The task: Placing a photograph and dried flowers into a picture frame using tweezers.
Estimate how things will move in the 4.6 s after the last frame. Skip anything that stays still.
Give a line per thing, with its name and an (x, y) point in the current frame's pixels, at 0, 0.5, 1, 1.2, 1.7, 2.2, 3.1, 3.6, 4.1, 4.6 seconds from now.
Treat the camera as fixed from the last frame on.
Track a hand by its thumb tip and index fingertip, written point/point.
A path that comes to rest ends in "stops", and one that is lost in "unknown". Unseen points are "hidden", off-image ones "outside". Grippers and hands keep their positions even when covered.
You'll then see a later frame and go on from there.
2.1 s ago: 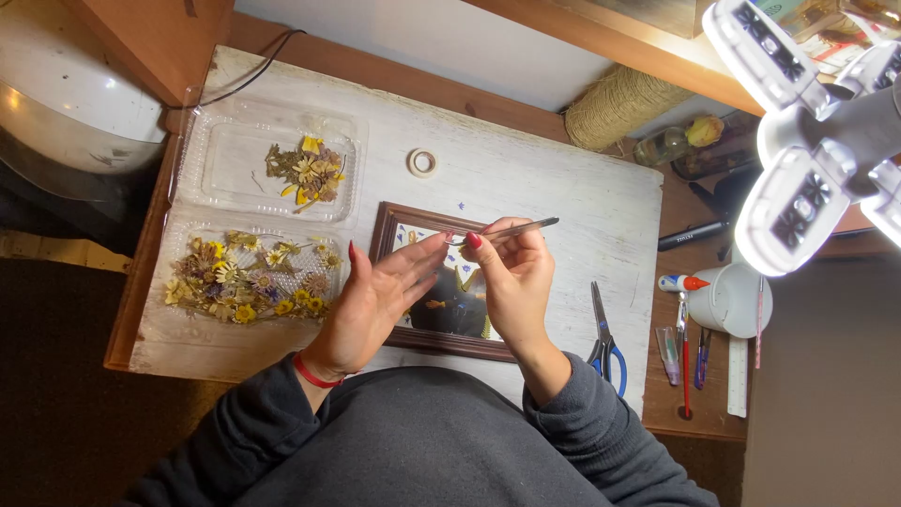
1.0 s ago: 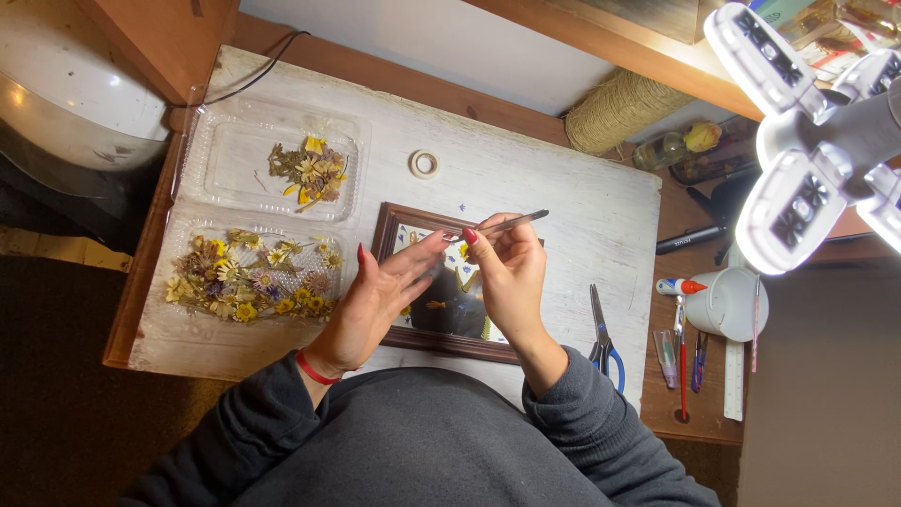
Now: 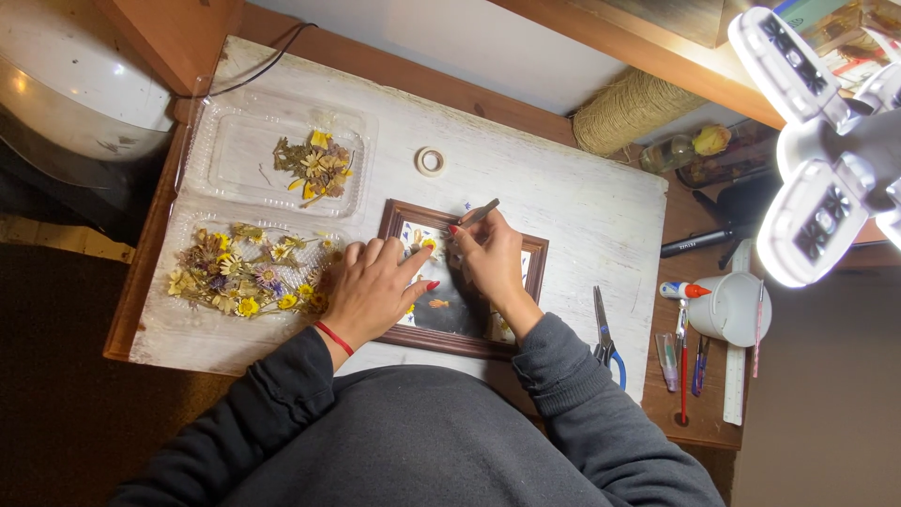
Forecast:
dark metal tweezers: (472, 217) (469, 219) (464, 221) (465, 222) (465, 222) (468, 222) (514, 202) (506, 193) (514, 192) (513, 194)
left hand: (431, 285)/(429, 248) (434, 286)/(430, 245) (436, 289)/(432, 244) (437, 289)/(431, 242) (440, 290)/(431, 240) (441, 293)/(430, 242) (440, 290)/(432, 244) (438, 286)/(434, 244) (403, 352)/(413, 316) (445, 359)/(463, 288)
right hand: (457, 229)/(466, 223) (457, 230)/(464, 222) (453, 234)/(459, 226) (453, 234)/(459, 225) (453, 234)/(461, 225) (454, 234)/(462, 227) (500, 208)/(506, 202) (493, 200)/(499, 200) (502, 197)/(506, 191) (501, 201)/(504, 194)

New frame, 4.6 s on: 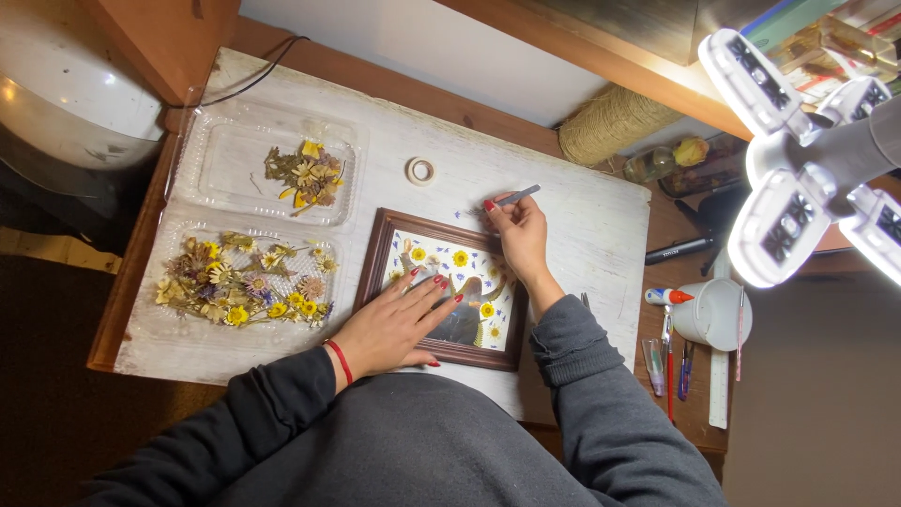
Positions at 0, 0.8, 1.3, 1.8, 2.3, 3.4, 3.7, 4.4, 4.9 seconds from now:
dark metal tweezers: (504, 201) (491, 198) (489, 198) (491, 202) (491, 200) (449, 219) stops
tiny blue dried petal: (456, 214) (456, 214) (456, 214) (456, 214) (459, 214) (433, 252) (433, 252) hidden hidden
left hand: (437, 366)/(455, 295) (433, 367)/(447, 297) (432, 366)/(447, 297) (439, 239)/(454, 192) (442, 237)/(457, 184) (414, 305)/(421, 267) (420, 308)/(424, 264) stops
right hand: (492, 209)/(495, 202) (479, 207)/(483, 202) (476, 208)/(482, 202) (476, 213)/(484, 211) (475, 209)/(482, 208) (437, 240)/(446, 220) stops

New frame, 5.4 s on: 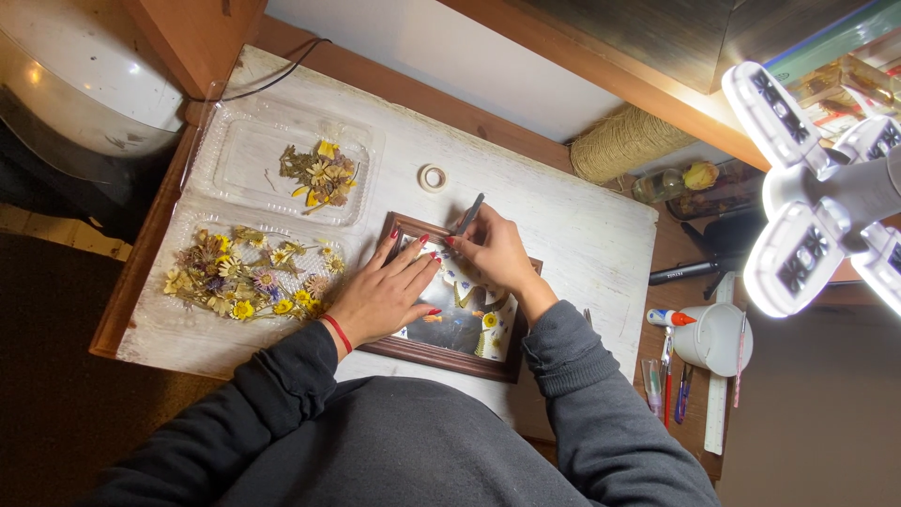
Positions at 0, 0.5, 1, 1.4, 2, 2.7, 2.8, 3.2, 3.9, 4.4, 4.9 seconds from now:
dark metal tweezers: (465, 221) (466, 225) (467, 223) (464, 221) (510, 207) (520, 202) (521, 208) (547, 198) (537, 224) (505, 206) (476, 219)
left hand: (434, 313)/(434, 263) (418, 291)/(407, 236) (365, 290)/(352, 239) (315, 289)/(305, 245) (297, 308)/(285, 306) (315, 383)/(300, 390) (308, 401)/(296, 407) (342, 453)/(331, 450) (392, 447)/(408, 431) (357, 421)/(367, 402) (371, 418)/(374, 404)
right hand: (454, 241)/(462, 227) (454, 242)/(460, 229) (451, 243)/(457, 231) (451, 241)/(457, 229) (500, 222)/(519, 213) (512, 208)/(524, 214) (520, 212)/(527, 217) (548, 202)/(541, 203) (541, 228)/(533, 219) (493, 215)/(490, 209) (469, 240)/(466, 231)

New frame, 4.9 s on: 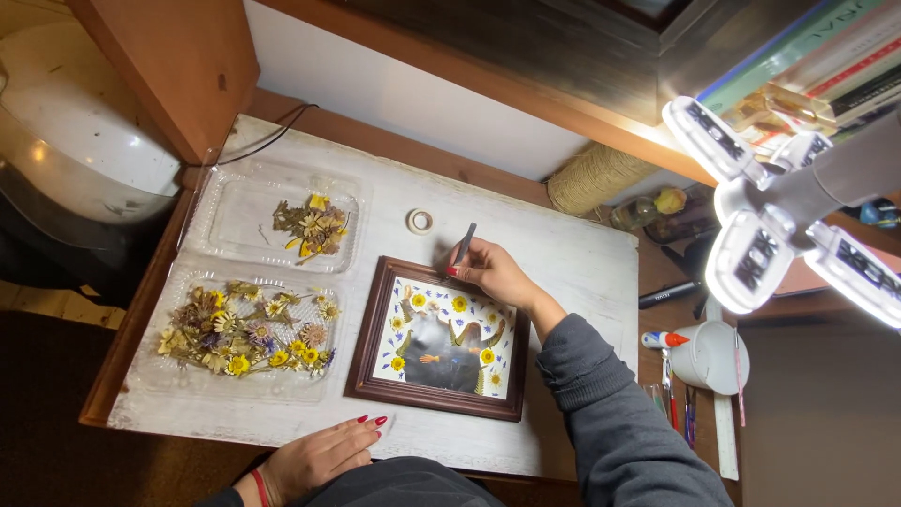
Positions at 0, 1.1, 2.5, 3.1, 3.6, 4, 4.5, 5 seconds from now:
dark metal tweezers: (460, 252) (458, 287) (482, 272) (480, 275) (476, 276) (470, 276) (456, 276) (450, 273)
right hand: (455, 274)/(451, 264) (457, 297)/(454, 287) (469, 286)/(472, 281) (464, 291)/(470, 291) (465, 294)/(466, 289) (458, 293)/(459, 287) (452, 295)/(448, 284) (448, 291)/(446, 283)

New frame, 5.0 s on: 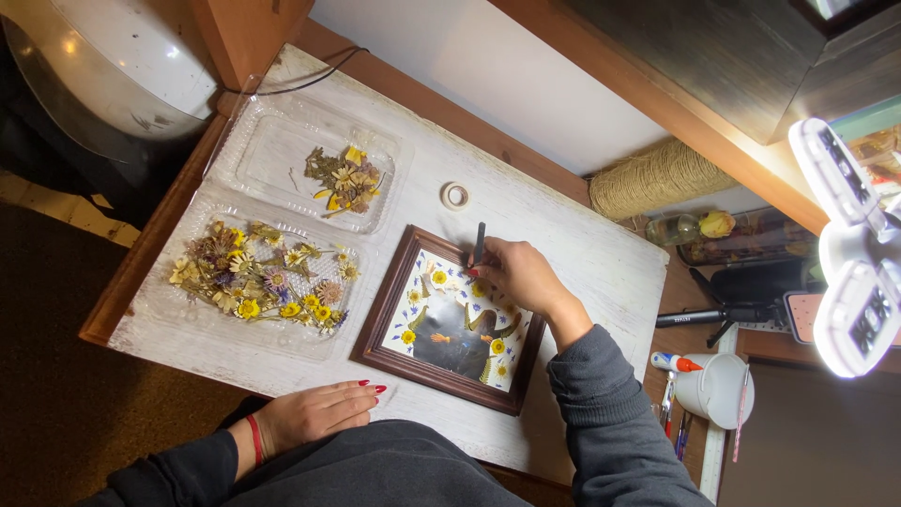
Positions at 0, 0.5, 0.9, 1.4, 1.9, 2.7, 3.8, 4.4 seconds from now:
dark metal tweezers: (479, 251) (482, 248) (533, 216) (524, 211) (536, 224) stops
small white tape roll: (455, 196) (455, 196) (455, 196) (455, 196) (460, 191) (433, 452) (449, 456) (451, 459)
left hand: (357, 425)/(366, 413) (360, 424)/(367, 413) (360, 418)/(368, 408) (358, 423)/(364, 413) (327, 427)/(320, 415) (411, 459)/(419, 441) (425, 470)/(451, 462) (432, 468)/(451, 458)
right hand: (476, 270)/(474, 261) (482, 270)/(478, 258) (533, 234)/(537, 230) (526, 227)/(536, 218) (467, 212)/(469, 182) (450, 454)/(442, 442) (473, 447)/(470, 435) (467, 454)/(468, 438)

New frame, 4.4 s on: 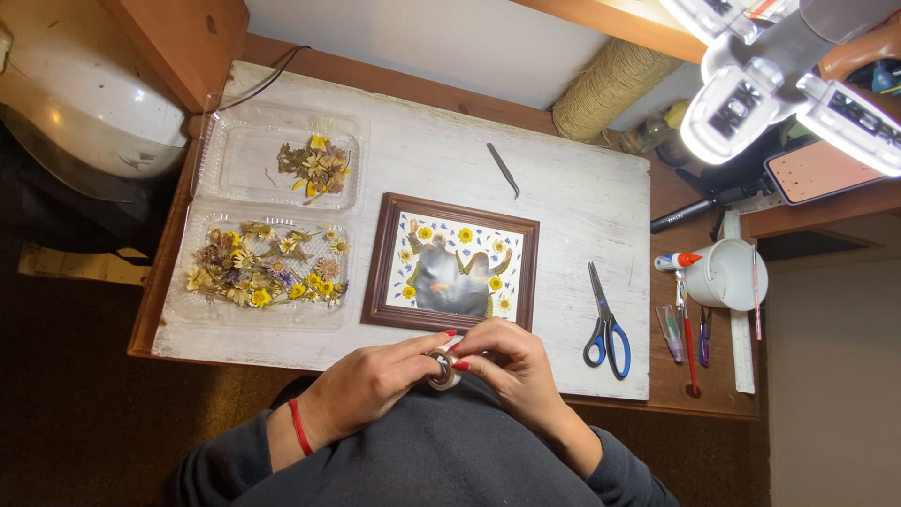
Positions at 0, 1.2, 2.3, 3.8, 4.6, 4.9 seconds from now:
small white tape roll: (443, 368) (442, 368) (439, 371) (445, 349) (445, 356) (443, 356)
left hand: (426, 376)/(441, 365) (426, 382)/(437, 371) (421, 385)/(428, 378) (431, 369)/(452, 322) (444, 383)/(454, 336) (436, 378)/(451, 337)
right hand: (460, 362)/(458, 349) (460, 365)/(454, 355) (451, 372)/(460, 357) (458, 354)/(475, 329) (451, 366)/(479, 343) (449, 367)/(478, 344)

